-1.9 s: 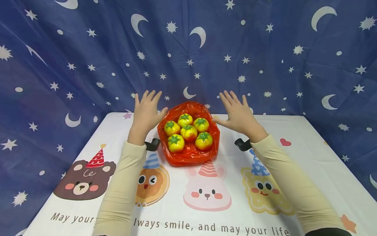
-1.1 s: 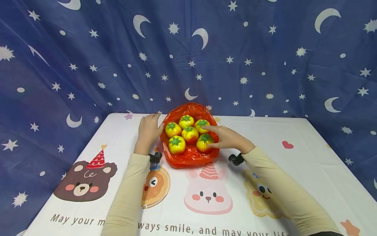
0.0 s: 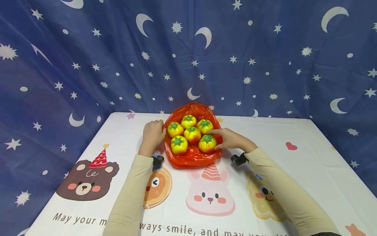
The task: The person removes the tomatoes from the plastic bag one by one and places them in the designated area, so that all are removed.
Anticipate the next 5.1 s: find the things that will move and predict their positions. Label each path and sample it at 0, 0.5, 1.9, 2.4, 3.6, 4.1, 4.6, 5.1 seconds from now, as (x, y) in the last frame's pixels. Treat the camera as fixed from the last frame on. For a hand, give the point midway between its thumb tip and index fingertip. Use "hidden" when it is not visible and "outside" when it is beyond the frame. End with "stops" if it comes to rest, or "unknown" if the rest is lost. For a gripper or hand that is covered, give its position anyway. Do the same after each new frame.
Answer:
yellow-red tomato: (207, 144) (207, 144) (213, 137) (213, 133) (235, 127) (244, 128) (250, 129) (251, 131)
left hand: (163, 127) (164, 122) (166, 120) stops
right hand: (210, 141) (210, 142) (215, 136) (217, 133) (239, 128) (247, 128) (253, 129) (254, 131)

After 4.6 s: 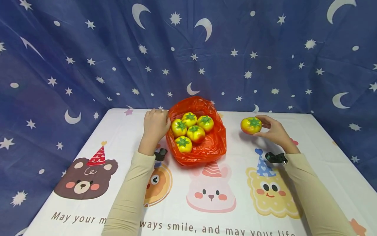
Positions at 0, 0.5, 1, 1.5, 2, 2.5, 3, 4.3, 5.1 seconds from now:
right hand: (254, 125) (255, 128) (254, 129) (254, 131) (257, 130) (259, 129) (262, 125) (222, 108) (208, 117)

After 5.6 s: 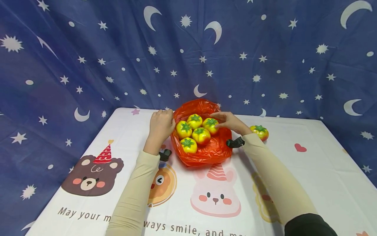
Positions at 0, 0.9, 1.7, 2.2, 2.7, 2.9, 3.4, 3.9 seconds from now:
yellow-red tomato: (211, 126) (214, 127) (215, 127) (215, 127) (216, 127) (216, 127) (218, 123) (223, 118)
right hand: (212, 121) (214, 125) (217, 125) (217, 124) (218, 124) (218, 124) (220, 120) (226, 116)

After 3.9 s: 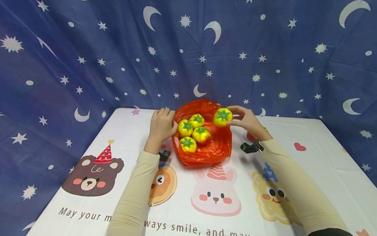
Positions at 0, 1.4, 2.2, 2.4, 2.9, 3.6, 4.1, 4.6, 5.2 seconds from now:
yellow-red tomato: (223, 117) (264, 120) (282, 127) (284, 129) (283, 132) stops
right hand: (226, 116) (268, 118) (287, 125) (288, 127) (288, 130) (285, 132) (285, 132) (286, 132) (290, 131)

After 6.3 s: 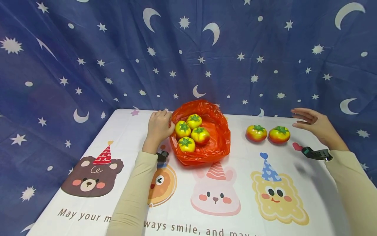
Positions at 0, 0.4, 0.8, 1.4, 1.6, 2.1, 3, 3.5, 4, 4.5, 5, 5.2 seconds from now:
right hand: (292, 117) (279, 112) (263, 108) (238, 108) (230, 109) (215, 114) (204, 125) (203, 130) stops

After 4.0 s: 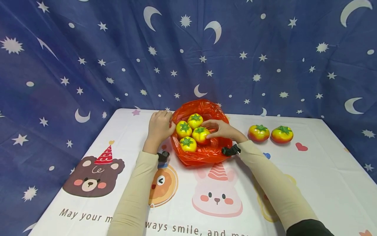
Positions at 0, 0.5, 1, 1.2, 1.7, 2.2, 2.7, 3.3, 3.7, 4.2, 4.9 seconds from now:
yellow-red tomato: (201, 135) (202, 135) (201, 134) (202, 134) (202, 134) (202, 134) (202, 134) (202, 134) (203, 133) (207, 130) (212, 127)
right hand: (203, 131) (202, 132) (203, 132) (204, 132) (206, 132) (206, 132) (205, 133) (205, 132) (206, 131) (209, 129) (214, 126)

